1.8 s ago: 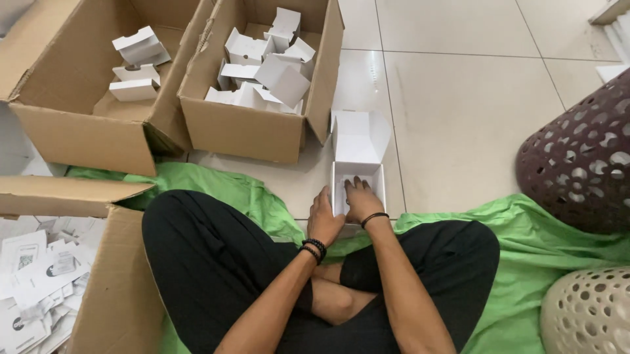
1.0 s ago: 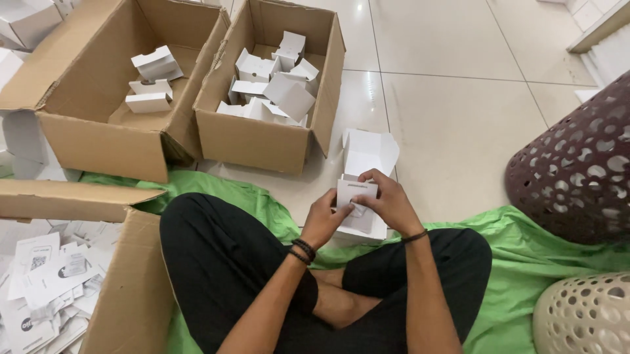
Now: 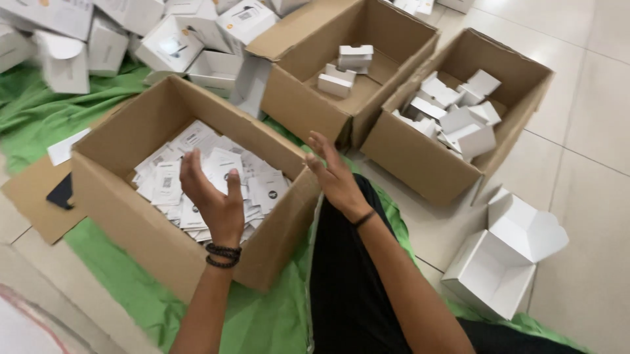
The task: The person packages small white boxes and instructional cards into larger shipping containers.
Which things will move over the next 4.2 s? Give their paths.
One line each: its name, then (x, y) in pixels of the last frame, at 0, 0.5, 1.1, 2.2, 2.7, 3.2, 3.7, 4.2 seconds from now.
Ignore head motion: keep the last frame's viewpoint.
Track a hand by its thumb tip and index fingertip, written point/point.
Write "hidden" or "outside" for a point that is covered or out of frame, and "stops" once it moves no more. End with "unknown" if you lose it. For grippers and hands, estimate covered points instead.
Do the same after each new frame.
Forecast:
white product box: (497, 261) (508, 253) (511, 262) (495, 287) (496, 285) hidden hidden hidden
white product box: hidden hidden hidden (606, 268) (610, 270) (610, 270) (560, 263) (526, 237)
left hand: (238, 172)/(199, 153) (512, 231)/(500, 204) (486, 217)/(492, 216) (472, 243)/(463, 244) (474, 230)/(471, 241) outside (514, 217)/(509, 210) (487, 236)/(470, 224)
right hand: (314, 158)/(316, 136) (557, 250)/(564, 248) (548, 263)/(548, 256) (551, 273)/(595, 262) (547, 263)/(526, 246) (570, 265)/(544, 249) (572, 280)/(593, 277) (513, 276)/(543, 250)

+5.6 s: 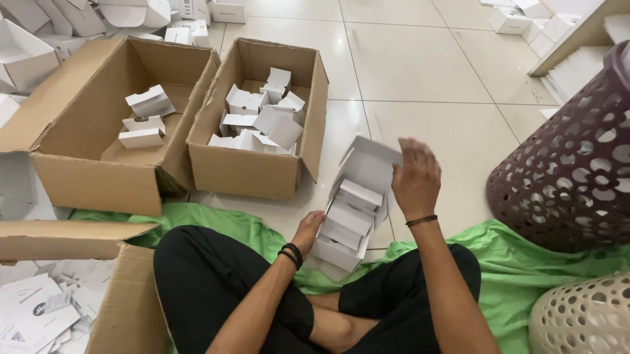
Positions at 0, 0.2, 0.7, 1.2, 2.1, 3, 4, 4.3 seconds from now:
white product box: (352, 211) (351, 214) (345, 219) (336, 221) (338, 208) stops
folded white cardboard insert: (360, 196) (360, 196) (344, 210) (354, 163) (250, 89) stops
slotted white cardboard insert: (345, 226) (345, 226) (345, 226) (345, 226) (332, 224) (296, 122) (152, 139) (152, 139)
bunch of instruction cards: hidden hidden hidden hidden hidden (325, 231) (339, 233) (335, 234)
left hand: (323, 216)/(326, 213) (323, 215)/(326, 215) (318, 215)/(319, 214) (306, 209)/(305, 206) (323, 242)/(324, 228) (268, 185)/(278, 184) (336, 217)/(337, 214) (336, 217)/(336, 209)
right hand: (392, 168)/(396, 148) (363, 190)/(371, 164) (358, 204)/(359, 188) (374, 172)/(373, 165) (344, 215)/(343, 207) (301, 133)/(314, 125) (352, 225)/(350, 209) (355, 221)/(353, 205)

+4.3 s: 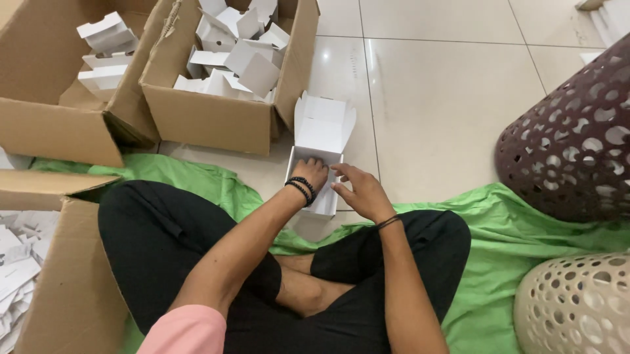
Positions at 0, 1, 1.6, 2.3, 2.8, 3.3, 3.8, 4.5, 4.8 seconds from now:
bunch of instruction cards: (321, 195) (318, 180) (306, 188) outside (3, 271) stops
small white sachet: hidden hidden hidden (259, 255) (221, 238) (183, 220) (146, 203) hidden hidden
left hand: (321, 178)/(322, 169) (318, 182)/(322, 141) (292, 183)/(272, 139) outside (181, 206)/(157, 180) (324, 195)/(326, 193) (158, 200)/(144, 186) (246, 162)/(240, 151) (310, 151)/(300, 138)
right hand: (333, 185)/(333, 167) (332, 176)/(331, 165) (321, 171)/(319, 162) (48, 236)/(45, 204) (266, 161)/(267, 153) (324, 186)/(324, 176) (207, 190)/(202, 181) (353, 161)/(356, 155) (344, 159)/(349, 149)

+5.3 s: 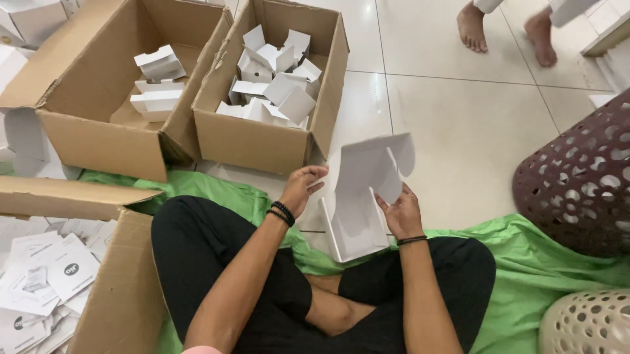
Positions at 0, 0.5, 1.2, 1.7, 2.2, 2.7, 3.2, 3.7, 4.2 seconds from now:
white product box: (364, 202) (361, 228) (350, 244) hidden hidden hidden hidden hidden hidden
left hand: (318, 175)/(324, 172) (337, 199)/(331, 194) (326, 210)/(316, 196) outside/(78, 0) (312, 174)/(315, 175) (330, 227)/(327, 212) stops
right hand: (395, 187)/(390, 176) (398, 186)/(384, 188) (378, 224)/(368, 206) (380, 193)/(372, 187) (373, 199)/(367, 193) (369, 199)/(365, 193) stops

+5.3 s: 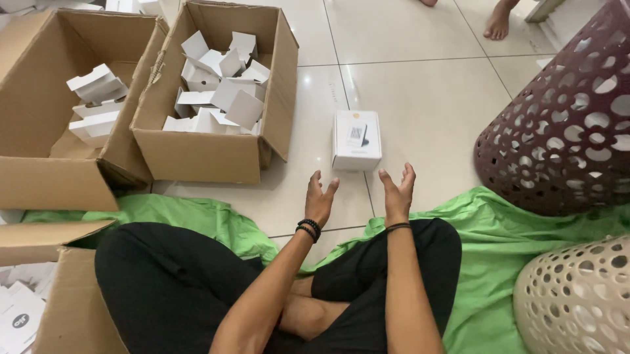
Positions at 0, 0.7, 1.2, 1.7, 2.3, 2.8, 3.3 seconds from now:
white product box: (356, 140) (322, 186) (321, 200) (323, 197) (321, 211) (311, 206) (316, 198)
folded white cardboard insert: hidden hidden hidden (323, 204) (310, 214) (214, 41) (210, 96)
left hand: (338, 181)/(319, 171) (297, 179)/(300, 177) (294, 196)/(304, 191) (290, 207)/(296, 201) (284, 215)/(288, 214) (281, 217)/(282, 210) (282, 217)/(286, 214)
right hand: (382, 171)/(406, 163) (332, 219)/(321, 180) (332, 190)/(336, 191) (351, 140)/(352, 116) (310, 231)/(309, 193) (232, 100)/(233, 74) (306, 229)/(306, 220)

